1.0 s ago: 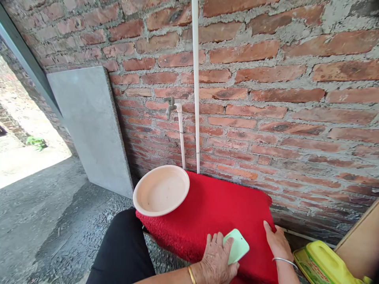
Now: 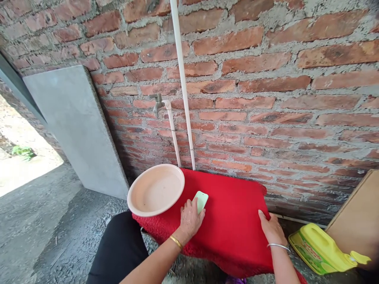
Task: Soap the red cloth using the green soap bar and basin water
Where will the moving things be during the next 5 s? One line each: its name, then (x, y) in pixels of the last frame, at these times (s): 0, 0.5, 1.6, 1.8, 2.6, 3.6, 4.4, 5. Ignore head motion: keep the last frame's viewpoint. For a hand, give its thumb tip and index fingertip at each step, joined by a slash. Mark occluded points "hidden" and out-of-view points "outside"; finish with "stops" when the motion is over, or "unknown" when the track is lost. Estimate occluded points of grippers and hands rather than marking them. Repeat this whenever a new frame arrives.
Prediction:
light green soap bar: (199, 204) (197, 199) (229, 214) (205, 191) (188, 209) (194, 219) (189, 212) (186, 208)
left hand: (200, 209)/(196, 199) (197, 206)/(193, 196) (231, 226)/(224, 207) (207, 197)/(202, 190) (187, 218)/(186, 206) (191, 232)/(190, 215) (188, 222)/(186, 209) (186, 215)/(183, 204)

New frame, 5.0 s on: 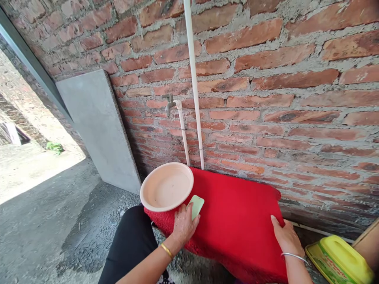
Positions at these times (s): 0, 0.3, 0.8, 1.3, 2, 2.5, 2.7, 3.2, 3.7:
light green soap bar: (195, 207) (232, 237) (229, 221) (209, 204) (224, 213) (216, 201) (226, 207) (231, 213) (221, 200)
left hand: (194, 214)/(192, 203) (231, 255)/(227, 228) (230, 235)/(224, 214) (210, 213)/(206, 201) (224, 225)/(220, 208) (216, 209)/(213, 198) (226, 217)/(221, 202) (230, 221)/(225, 205) (222, 209)/(217, 197)

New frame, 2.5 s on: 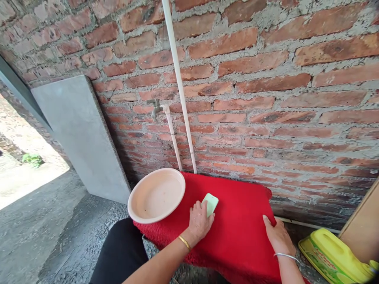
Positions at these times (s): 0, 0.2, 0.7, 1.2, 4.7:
light green soap bar: (209, 205) (220, 211) (225, 217) (215, 204) (209, 222)
left hand: (210, 214)/(206, 203) (220, 221)/(215, 206) (224, 225)/(219, 209) (216, 213)/(210, 201) (192, 225)/(194, 212)
right hand: (267, 214)/(273, 219) (267, 214)/(273, 220) (267, 214)/(274, 220) (267, 214)/(274, 220) (205, 227)/(208, 216)

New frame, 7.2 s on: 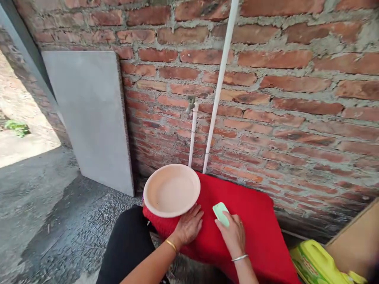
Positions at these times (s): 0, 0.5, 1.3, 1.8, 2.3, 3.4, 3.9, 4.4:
light green soap bar: (222, 215) (256, 223) (241, 229) (264, 236) (298, 262) hidden (258, 221) (219, 204)
right hand: (219, 219)/(222, 212) (251, 224)/(258, 222) (242, 234)/(246, 227) (263, 239)/(269, 237) (295, 255)/(297, 259) unknown

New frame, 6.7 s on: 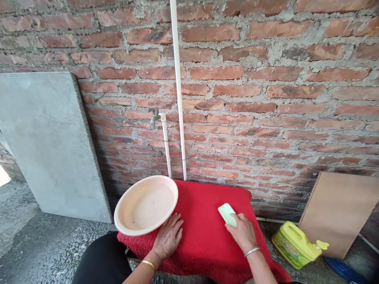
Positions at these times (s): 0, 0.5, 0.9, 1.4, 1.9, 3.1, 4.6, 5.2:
light green soap bar: (228, 215) (222, 215) (223, 212) (225, 207) (239, 215) (207, 225) hidden (210, 227)
left hand: (179, 228)/(183, 221) (179, 229)/(184, 221) (181, 229)/(185, 220) (179, 229)/(184, 221) (179, 229)/(184, 221) (180, 230)/(184, 222) (148, 186)/(151, 188) (189, 180)/(188, 184)

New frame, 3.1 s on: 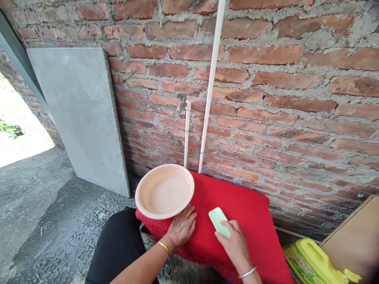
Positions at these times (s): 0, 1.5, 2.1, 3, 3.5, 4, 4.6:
light green soap bar: (220, 222) hidden (223, 225) (221, 226) (228, 225) (227, 214) (281, 242)
left hand: (192, 221)/(197, 214) (166, 173)/(168, 176) (207, 175)/(206, 179) unknown

